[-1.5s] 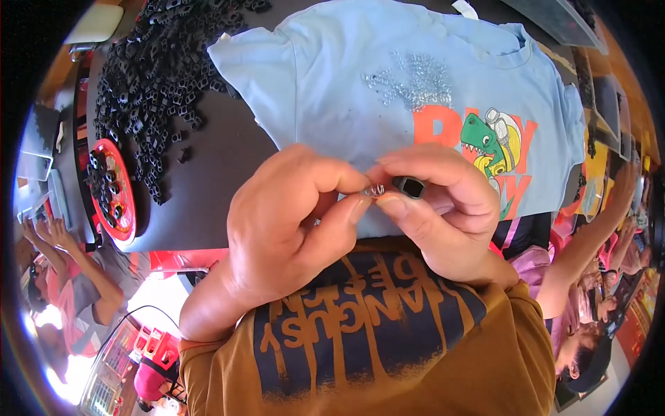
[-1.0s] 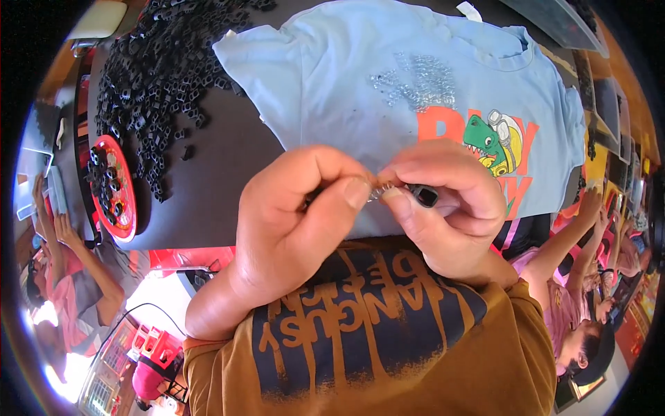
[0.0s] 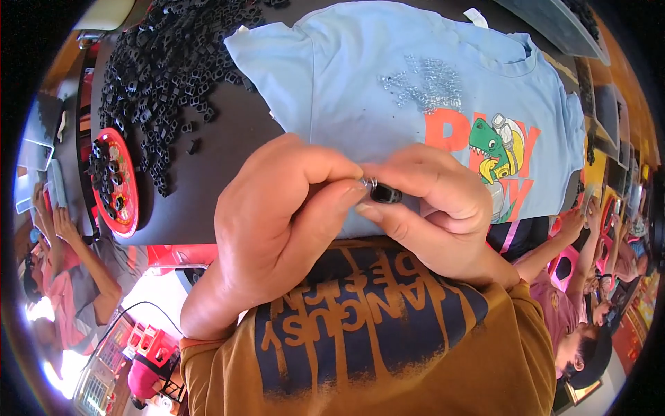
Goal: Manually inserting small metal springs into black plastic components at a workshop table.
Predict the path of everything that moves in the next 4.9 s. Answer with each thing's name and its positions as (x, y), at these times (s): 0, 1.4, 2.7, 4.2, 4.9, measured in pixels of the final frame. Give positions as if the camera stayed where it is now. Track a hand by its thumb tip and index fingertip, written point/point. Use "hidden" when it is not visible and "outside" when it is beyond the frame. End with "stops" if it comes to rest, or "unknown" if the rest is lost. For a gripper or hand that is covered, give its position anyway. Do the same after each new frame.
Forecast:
black plastic housing: (384, 193) (372, 169) (343, 170) (374, 176) (357, 74)
small metal spring: (368, 184) (367, 168) (339, 168) hidden hidden
small black plastic insert: hidden (285, 191) (307, 183) hidden hidden
left hand: (343, 186)/(344, 176) (288, 203)/(255, 106) (299, 200)/(298, 170) (347, 192)/(364, 163) (351, 103)/(354, 26)
right hand: (366, 214)/(361, 173) (357, 199)/(345, 166) (346, 196)/(315, 158) (368, 198)/(354, 178) (389, 180)/(356, 162)

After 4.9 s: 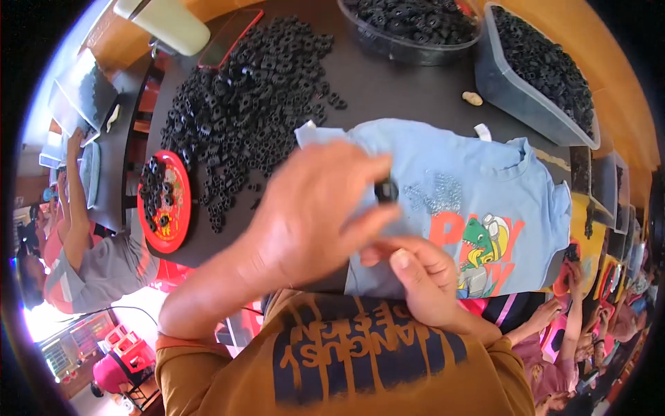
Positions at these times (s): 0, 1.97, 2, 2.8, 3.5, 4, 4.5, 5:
black plastic housing: hidden (361, 270) (364, 269) (377, 268) (398, 243) (405, 247) (403, 244) (413, 238)
small metal spring: hidden hidden hidden (394, 192) (375, 244) (382, 244) (390, 245) (397, 245)
small metal spring: hidden hidden hidden (391, 193) (375, 240) (386, 238) (397, 237) (407, 235)
left hand: (378, 206)/(389, 161) (346, 277)/(350, 265) (348, 276)/(353, 265) (381, 198)/(393, 191) (360, 250)/(364, 243) (365, 261)/(366, 259) (367, 258)/(360, 259) (377, 256)/(376, 251)
right hand: (396, 259)/(375, 244) (363, 287)/(362, 260) (364, 286)/(363, 260) (375, 283)/(372, 258) (391, 265)/(388, 237) (396, 260)/(402, 237) (391, 258)/(397, 236) (400, 253)/(408, 224)

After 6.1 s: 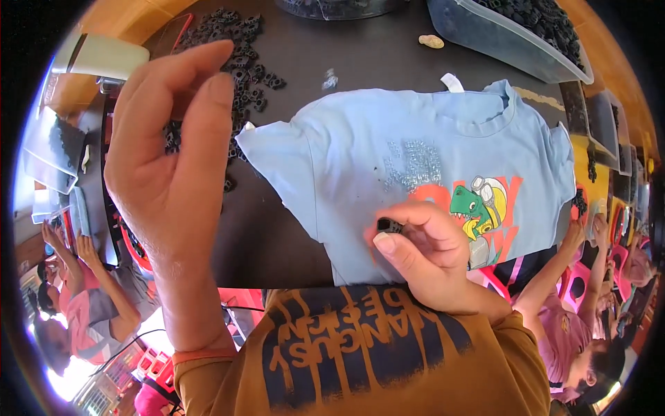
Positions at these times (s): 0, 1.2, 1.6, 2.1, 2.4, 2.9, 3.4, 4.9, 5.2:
black plastic housing: (390, 226) (374, 239) (374, 241) (372, 242) (377, 242) (398, 225) (372, 258) (317, 257) (312, 251)
small metal spring: (328, 82) (328, 82) (328, 82) (328, 82) (328, 82) (336, 172) (346, 276) (295, 265) (292, 258)
small black plastic insert: hidden hidden hidden hidden hidden hidden hidden (223, 206) (266, 251)
left hand: (214, 85)/(217, 55) outside (270, 20)/(275, 8) (317, 44)/(316, 39) (365, 50)/(362, 37) (336, 95)/(340, 99) (334, 252)/(340, 244) (222, 218)/(217, 205) (249, 259)/(259, 248)
right hand: (382, 245)/(379, 219) (372, 255)/(370, 230) (369, 259)/(369, 232) (368, 260)/(370, 235) (373, 260)/(370, 234) (384, 248)/(385, 221) (363, 277)/(361, 249) (320, 277)/(301, 250) (316, 265)/(299, 241)

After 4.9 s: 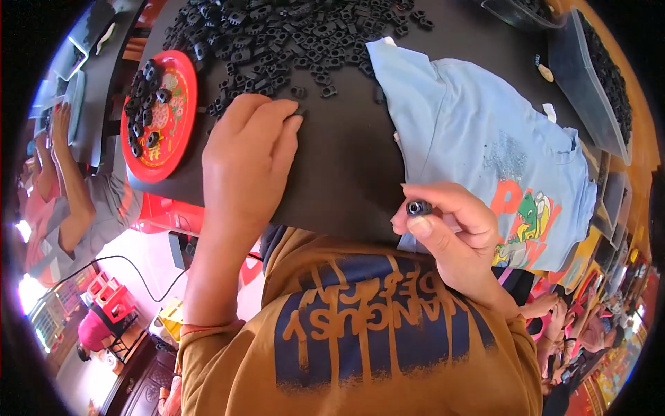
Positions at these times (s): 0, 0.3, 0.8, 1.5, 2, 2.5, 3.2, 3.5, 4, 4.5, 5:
black plastic housing: (419, 208) (416, 200) (412, 212) (413, 211) (424, 208) (427, 209) (422, 197) (482, 44) hidden hidden hidden
small black plastic insert: (299, 110) (371, 180) (403, 207) (406, 206) (413, 201) (417, 205) hidden hidden hidden hidden hidden
left hand: (289, 125)/(292, 106) (343, 183)/(360, 174) (381, 213)/(386, 203) (387, 210)/(395, 200) (391, 206)/(403, 191) (392, 213)/(423, 187) (402, 208)/(424, 168) (477, 68)/(490, 24) outside (262, 109)/(263, 92) (294, 76)/(294, 59)
right hand: (409, 231)/(404, 195) (416, 217)/(402, 183) (406, 229)/(404, 202) (406, 226)/(408, 197) (414, 223)/(416, 199) (421, 220)/(419, 200) (441, 216)/(421, 182) (440, 210)/(421, 172) (433, 219)/(418, 184) (421, 219)/(411, 191) (420, 217)/(408, 190)

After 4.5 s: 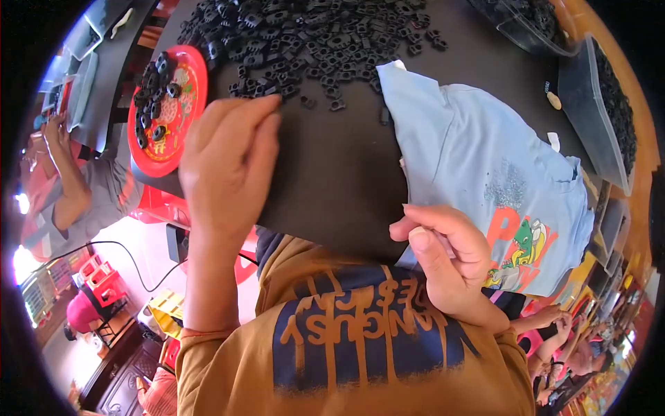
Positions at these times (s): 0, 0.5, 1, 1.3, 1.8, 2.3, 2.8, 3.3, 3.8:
small metal spring: (547, 86) (547, 86) (547, 86) (547, 86) (547, 86) (547, 86) (537, 110) (516, 151) (447, 252)
black plastic housing: (173, 90) (173, 90) (173, 90) (180, 85) (252, 135) (466, 230) (447, 230) (474, 227) (443, 251)
left hand: (269, 118)/(271, 101) (302, 87)/(304, 70) (161, 107)/(160, 94) (179, 93)/(177, 82) (234, 131)/(244, 120) (471, 197)/(493, 185) (534, 82)/(540, 80) (500, 148)/(504, 140) (414, 248)/(434, 246)
right hand: (415, 239)/(408, 211) (414, 238)/(405, 210) (428, 232)/(418, 211) (426, 234)/(417, 212) (408, 236)/(416, 190) (459, 248)/(465, 227) (437, 250)/(456, 230) (459, 246)/(482, 224) (429, 259)/(444, 240)

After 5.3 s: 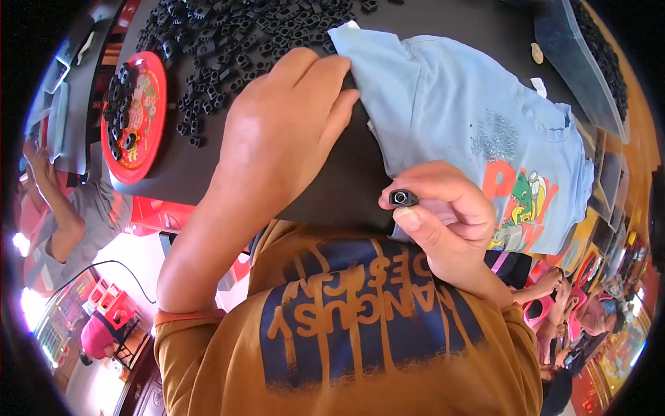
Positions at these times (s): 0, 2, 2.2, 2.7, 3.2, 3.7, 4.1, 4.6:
black plastic housing: (403, 198) (417, 188) (425, 191) (424, 190) hidden hidden hidden hidden
small black plastic insert: hidden (410, 178) (423, 192) hidden hidden hidden hidden hidden
black plastic housing: (130, 140) (130, 140) (130, 140) (130, 140) (130, 140) (130, 140) (134, 137) (140, 126)
left hand: (341, 93)/(341, 79) (375, 189)/(401, 157) (391, 198)/(427, 159) (397, 193)/(430, 162) outside (272, 72)/(274, 38) (124, 138)/(121, 130) (143, 136)/(133, 119)
right hand: (396, 223)/(400, 192) (415, 207)/(413, 187) (429, 207)/(427, 188) (426, 207)/(423, 189) (432, 195)/(411, 174) (436, 202)/(424, 182) (422, 193)/(412, 176) (422, 196)/(412, 176)

